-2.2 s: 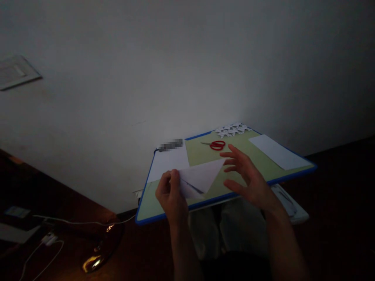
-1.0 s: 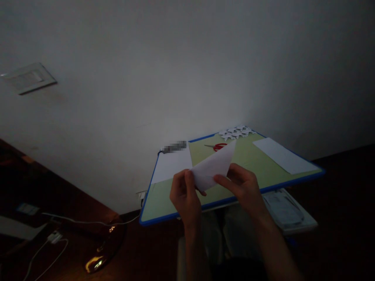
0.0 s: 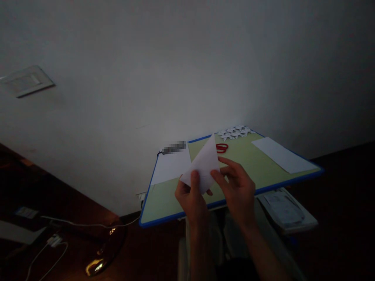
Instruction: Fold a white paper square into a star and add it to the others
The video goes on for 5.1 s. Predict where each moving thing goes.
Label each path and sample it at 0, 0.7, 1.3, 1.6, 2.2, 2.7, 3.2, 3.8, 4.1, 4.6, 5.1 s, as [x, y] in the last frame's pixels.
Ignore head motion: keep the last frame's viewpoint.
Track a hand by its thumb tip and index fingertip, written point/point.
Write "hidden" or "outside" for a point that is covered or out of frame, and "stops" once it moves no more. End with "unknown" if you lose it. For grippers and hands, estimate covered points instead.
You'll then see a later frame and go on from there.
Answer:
folded white paper: [204, 166] [203, 185] [206, 192] [206, 193] [209, 198] [208, 200] [204, 203] [213, 169] [205, 167] [217, 174] [217, 181]
left hand: [195, 169]/[198, 175] [190, 172]/[194, 190] [186, 172]/[188, 183] [185, 173]/[185, 179] [183, 175]/[186, 185] [177, 176]/[185, 187] [173, 176]/[181, 188] [217, 182]/[204, 165] [191, 169]/[196, 187] [203, 172]/[206, 177] [213, 177]/[212, 178]
right hand: [213, 171]/[218, 161] [210, 179]/[203, 169] [211, 182]/[206, 177] [212, 180]/[208, 179] [212, 181]/[211, 184] [209, 183]/[209, 187] [206, 188]/[206, 191] [219, 171]/[220, 162] [220, 174]/[221, 156] [218, 171]/[221, 167] [217, 175]/[222, 177]

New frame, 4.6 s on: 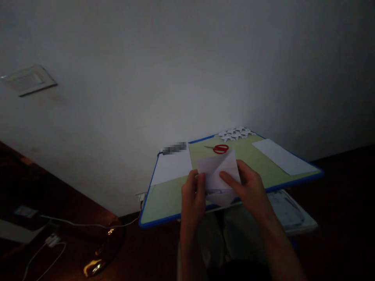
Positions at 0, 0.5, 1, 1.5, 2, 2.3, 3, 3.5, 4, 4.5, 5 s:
folded white paper: [218, 175] [219, 182] [224, 171] [216, 171] [220, 168] [219, 173] [222, 171] [222, 172] [219, 175] [217, 177] [237, 192]
left hand: [205, 173]/[207, 178] [215, 178]/[213, 179] [224, 195]/[207, 165] [218, 178]/[216, 175] [216, 175]/[214, 171] [213, 174]/[212, 170] [213, 175]/[218, 179] [213, 175]/[217, 179] [210, 173]/[216, 177] [205, 171]/[211, 174] [227, 190]/[232, 196]
right hand: [220, 172]/[223, 168] [218, 176]/[223, 178] [232, 166]/[230, 173] [229, 173]/[219, 160] [222, 176]/[224, 156] [232, 174]/[224, 161] [230, 175]/[229, 160] [230, 176]/[228, 162] [227, 177]/[224, 169] [228, 178]/[228, 180] [250, 194]/[256, 189]

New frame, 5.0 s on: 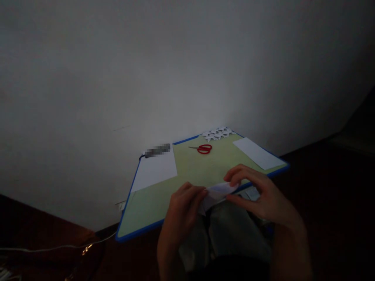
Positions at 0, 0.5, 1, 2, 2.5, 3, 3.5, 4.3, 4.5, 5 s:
folded white paper: [216, 194] [216, 201] [218, 197] [221, 200] [222, 192] [222, 190] [226, 192] [227, 191] [228, 192] [224, 185]
left hand: [206, 193]/[211, 198] [206, 199]/[211, 207] [206, 190]/[209, 204] [209, 192]/[210, 206] [210, 187]/[213, 202] [208, 184]/[210, 186] [210, 185]/[213, 191] [212, 184]/[214, 188] [213, 184]/[216, 189] [210, 182]/[213, 187]
right hand: [226, 195]/[232, 190] [226, 198]/[227, 199] [227, 176]/[230, 171] [232, 167]/[239, 176] [219, 178]/[221, 165] [219, 176]/[220, 166] [234, 163]/[234, 171] [238, 158]/[232, 164] [244, 156]/[237, 168] [234, 157]/[233, 171]

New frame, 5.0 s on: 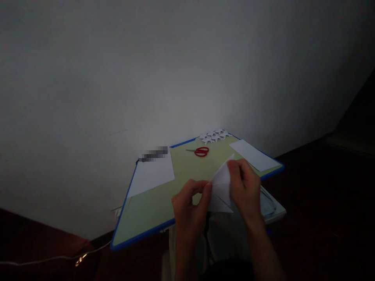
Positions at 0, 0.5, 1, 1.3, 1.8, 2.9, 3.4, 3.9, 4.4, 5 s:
folded white paper: [221, 188] [224, 193] [222, 186] [221, 187] [217, 182] [212, 177] [213, 177] [219, 183] [221, 182] [225, 194]
left hand: [208, 186]/[211, 190] [210, 188]/[212, 194] [207, 185]/[210, 188] [208, 184]/[211, 187] [203, 183]/[205, 185] [197, 182]/[200, 184] [198, 181]/[199, 183] [206, 185]/[209, 187] [210, 186]/[212, 190] [213, 189]/[216, 194]
right hand: [230, 161]/[230, 175] [237, 160]/[235, 169] [228, 161]/[230, 177] [225, 165]/[230, 183] [225, 172]/[232, 191] [221, 167]/[226, 187] [235, 167]/[228, 189] [233, 162]/[225, 180] [237, 164]/[225, 182] [238, 159]/[236, 178]

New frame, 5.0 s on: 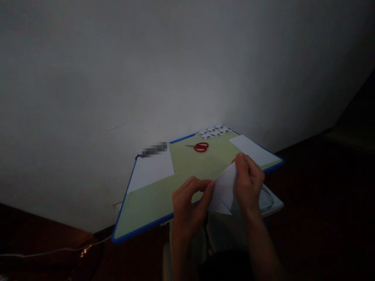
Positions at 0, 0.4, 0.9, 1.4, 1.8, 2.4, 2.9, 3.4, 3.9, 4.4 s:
folded white paper: [225, 190] [209, 178] [204, 168] [204, 164] [205, 164] [197, 171] [189, 174] [207, 177] [207, 178] [206, 175]
left hand: [213, 184]/[216, 190] [196, 176]/[197, 177] [195, 175]/[192, 168] [201, 176]/[195, 167] [194, 177]/[189, 173] [199, 177]/[196, 176] [195, 174]/[192, 178] [204, 181]/[203, 177] [202, 180]/[202, 179] [197, 178]/[199, 182]
right hand: [239, 154]/[237, 173] [220, 166]/[215, 158] [210, 170]/[211, 153] [201, 180]/[205, 152] [218, 159]/[211, 159] [211, 166]/[211, 164] [203, 172]/[211, 151] [212, 167]/[209, 163] [212, 162]/[206, 162] [216, 161]/[210, 164]

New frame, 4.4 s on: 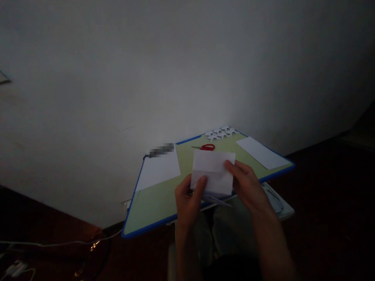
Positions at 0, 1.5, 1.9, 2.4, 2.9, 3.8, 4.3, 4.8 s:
folded white paper: [213, 175] [200, 171] [206, 176] [202, 173] [199, 177] [202, 180] [202, 181] [203, 184]
left hand: [205, 177]/[206, 181] [201, 174]/[197, 174] [206, 178]/[203, 176] [199, 174]/[199, 180] [193, 172]/[193, 177] [202, 177]/[197, 171] [201, 178]/[197, 170] [204, 181]/[202, 170]
right hand: [223, 162]/[217, 164] [211, 173]/[211, 160] [213, 172]/[218, 165] [213, 172]/[213, 164] [207, 173]/[213, 153] [212, 176]/[205, 171] [212, 178]/[204, 175] [213, 182]/[199, 172]

